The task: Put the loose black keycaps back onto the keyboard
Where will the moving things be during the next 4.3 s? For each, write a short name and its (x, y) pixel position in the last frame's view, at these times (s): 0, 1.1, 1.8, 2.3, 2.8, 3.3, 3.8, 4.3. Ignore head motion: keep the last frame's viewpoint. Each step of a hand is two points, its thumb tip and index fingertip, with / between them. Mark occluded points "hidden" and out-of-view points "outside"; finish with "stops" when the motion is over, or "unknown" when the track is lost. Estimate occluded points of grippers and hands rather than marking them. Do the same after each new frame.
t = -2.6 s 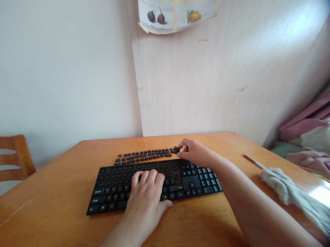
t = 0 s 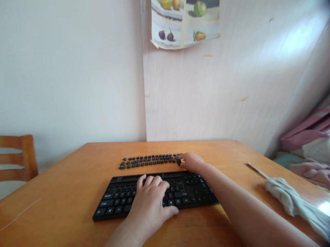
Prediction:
wire keycap puller with black handle: (181, 158) (181, 158) (198, 145) (212, 165) (213, 168) (207, 170) (207, 165) (201, 167)
left hand: (177, 212)/(171, 191) (177, 211)/(171, 190) (177, 211)/(170, 190) (178, 210)/(170, 190) (180, 213)/(170, 192) (180, 219)/(169, 193) (171, 188)/(165, 179) (115, 163)/(116, 166)
right hand: (183, 164)/(179, 161) (181, 162)/(178, 158) (193, 138)/(187, 145) (214, 154)/(206, 161) (213, 157)/(206, 164) (206, 160)/(200, 165) (208, 155)/(200, 158) (190, 167)/(191, 162)

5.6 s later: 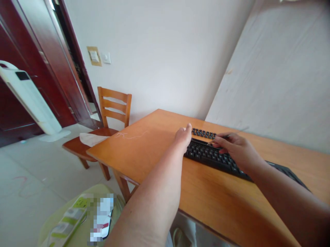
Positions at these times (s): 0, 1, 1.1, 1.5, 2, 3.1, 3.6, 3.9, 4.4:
wire keycap puller with black handle: (225, 138) (207, 129) (206, 129) (200, 133) (197, 136) stops
left hand: (190, 124)/(191, 133) (181, 120)/(189, 130) (179, 120)/(189, 129) (179, 119)/(189, 128) (179, 120)/(189, 129) stops
right hand: (215, 138)/(215, 138) (197, 129)/(199, 129) (197, 129)/(199, 130) (193, 135)/(193, 135) (190, 140)/(190, 140) (188, 136)/(192, 144) (190, 134)/(191, 141) (190, 134)/(191, 141) (188, 136)/(193, 143)

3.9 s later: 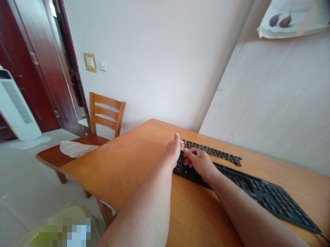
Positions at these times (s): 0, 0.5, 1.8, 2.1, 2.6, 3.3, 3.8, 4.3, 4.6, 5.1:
wire keycap puller with black handle: (194, 153) (193, 153) (189, 154) (189, 153) (193, 150) (203, 146) (204, 145) (200, 146) (201, 147) (207, 145)
wide black keycap: (181, 160) (181, 160) (181, 160) (181, 160) (182, 161) (191, 152) (197, 149) (191, 148) (191, 148) (201, 152)
left hand: (175, 133)/(184, 143) (176, 134)/(184, 144) (176, 134)/(185, 143) (175, 134)/(185, 144) (176, 134)/(185, 144) (180, 135)/(185, 145) (191, 141)/(190, 147) (189, 148)/(188, 148) (188, 147)/(187, 148) (186, 146)/(185, 147)
right hand: (185, 149)/(186, 157) (182, 152)/(188, 160) (182, 160)/(182, 160) (182, 158)/(183, 159) (185, 153)/(187, 156) (194, 145)/(195, 150) (196, 143)/(197, 146) (192, 148)/(193, 148) (194, 148)/(193, 148) (200, 143)/(198, 147)

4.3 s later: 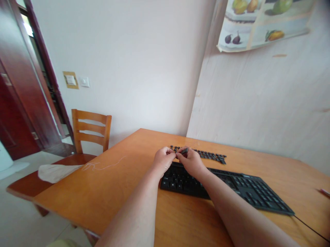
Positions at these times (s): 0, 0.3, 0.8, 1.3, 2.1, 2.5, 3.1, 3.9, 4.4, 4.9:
wire keycap puller with black handle: (185, 152) (186, 152) (191, 150) (188, 149) (185, 149) (176, 151) (178, 153) (178, 152) (184, 145) (206, 146)
wide black keycap: (174, 155) (174, 155) (184, 158) hidden hidden (171, 154) stops
left hand: (175, 155)/(174, 155) (174, 154)/(173, 155) (172, 153)/(171, 154) (173, 153)/(172, 153) (163, 148)/(163, 150) (164, 149)/(164, 151) (166, 149)/(167, 151) (163, 148)/(167, 152) (163, 145)/(169, 152) (162, 145)/(167, 153)
right hand: (177, 154)/(178, 154) (179, 154)/(179, 154) (184, 148)/(183, 152) (182, 150)/(181, 152) (181, 153)/(181, 153) (175, 155)/(174, 155) (175, 157)/(175, 157) (174, 157)/(175, 156) (178, 148)/(179, 152) (199, 140)/(195, 148)

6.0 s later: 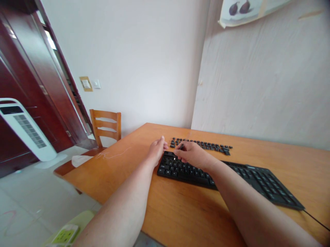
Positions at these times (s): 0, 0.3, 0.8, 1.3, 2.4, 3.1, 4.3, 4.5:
wire keycap puller with black handle: (182, 148) (178, 152) (176, 154) (176, 154) (186, 147) (187, 144) (184, 146) (187, 144)
small square black keycap: (171, 163) (171, 163) (171, 163) (171, 163) (176, 158) (178, 147) (177, 143) (180, 144)
left hand: (163, 137)/(167, 145) (163, 137)/(167, 145) (163, 137)/(167, 145) (164, 137)/(167, 145) (167, 139)/(169, 147) (177, 147)/(177, 146) (178, 144)/(177, 143) (174, 143)/(174, 142)
right hand: (174, 152)/(176, 154) (171, 157)/(172, 159) (170, 159)/(172, 161) (166, 156)/(172, 160) (179, 143)/(179, 152) (180, 139)/(179, 146) (178, 147)/(178, 146) (182, 146)/(182, 146)

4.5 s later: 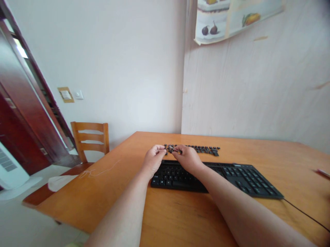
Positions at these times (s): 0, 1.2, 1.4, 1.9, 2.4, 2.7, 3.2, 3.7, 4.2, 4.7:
wire keycap puller with black handle: (178, 151) (175, 151) (174, 151) (175, 150) (174, 151) (176, 144) (182, 149) (175, 159) (172, 163) (175, 160)
left hand: (166, 151)/(165, 149) (157, 150)/(159, 154) (157, 150)/(159, 154) (157, 150)/(159, 154) (158, 151)/(160, 154) (158, 151)/(160, 154) (158, 151)/(160, 155) (159, 151)/(160, 155) (159, 151)/(161, 155) (161, 152)/(162, 156)
right hand: (174, 153)/(174, 153) (172, 155)/(173, 156) (172, 155)/(173, 156) (174, 154)/(174, 155) (173, 155)/(173, 155) (174, 147)/(175, 150) (177, 143)/(176, 153) (169, 167)/(170, 166) (165, 170)/(168, 171) (165, 158)/(170, 168)

